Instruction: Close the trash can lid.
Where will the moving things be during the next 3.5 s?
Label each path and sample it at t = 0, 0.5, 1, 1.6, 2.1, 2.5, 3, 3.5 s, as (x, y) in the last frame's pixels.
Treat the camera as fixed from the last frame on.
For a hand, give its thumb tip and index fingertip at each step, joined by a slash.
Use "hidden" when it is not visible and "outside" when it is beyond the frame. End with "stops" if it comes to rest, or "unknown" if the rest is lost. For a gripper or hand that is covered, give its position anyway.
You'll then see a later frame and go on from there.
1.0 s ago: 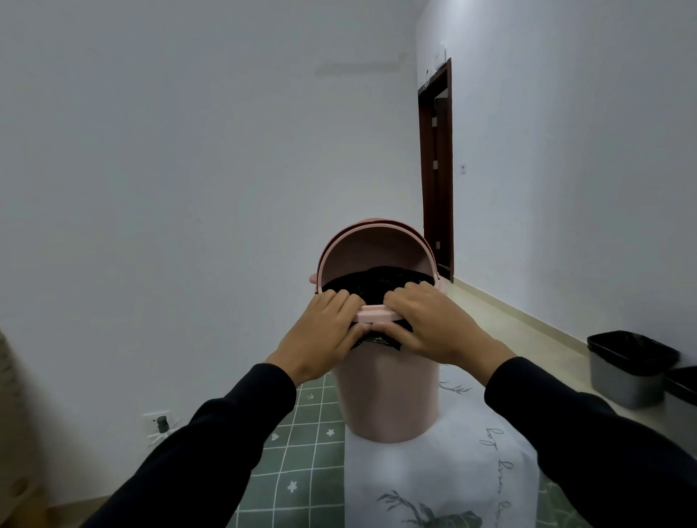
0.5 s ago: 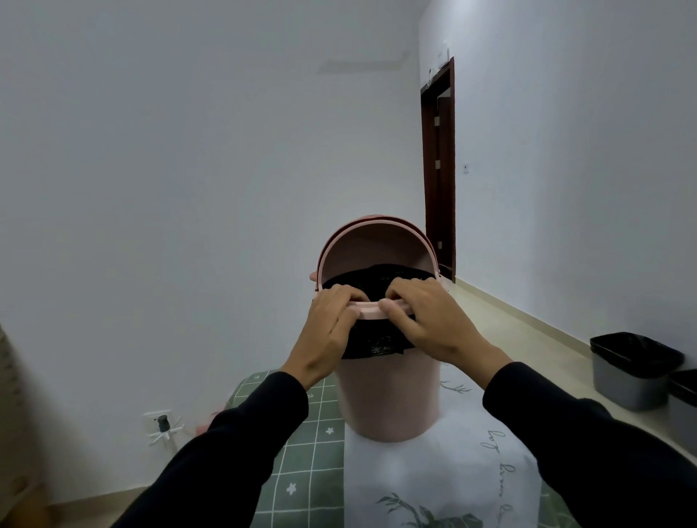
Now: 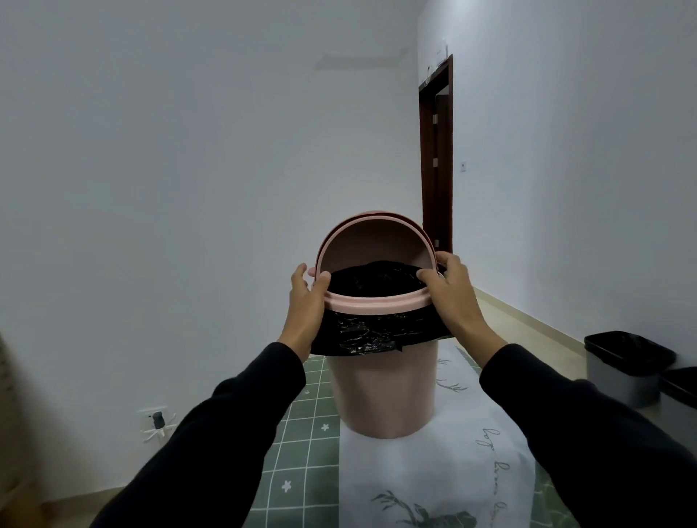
pink bear-face trash can lid: (375, 242) (376, 245) (376, 243) (376, 243) (377, 238) (378, 248) (379, 260) (378, 260)
left hand: (325, 272)/(309, 263) (318, 285)/(318, 270) (319, 283)/(332, 265) (317, 283)/(322, 270) (318, 283)/(320, 275) (313, 272)/(319, 288) (315, 275)/(319, 289) (312, 284)/(316, 288)
right hand: (419, 271)/(426, 258) (426, 277)/(416, 272) (426, 272)/(424, 250) (430, 269)/(431, 251) (445, 276)/(435, 265) (446, 258)/(443, 278) (441, 261)/(443, 279) (444, 267)/(441, 273)

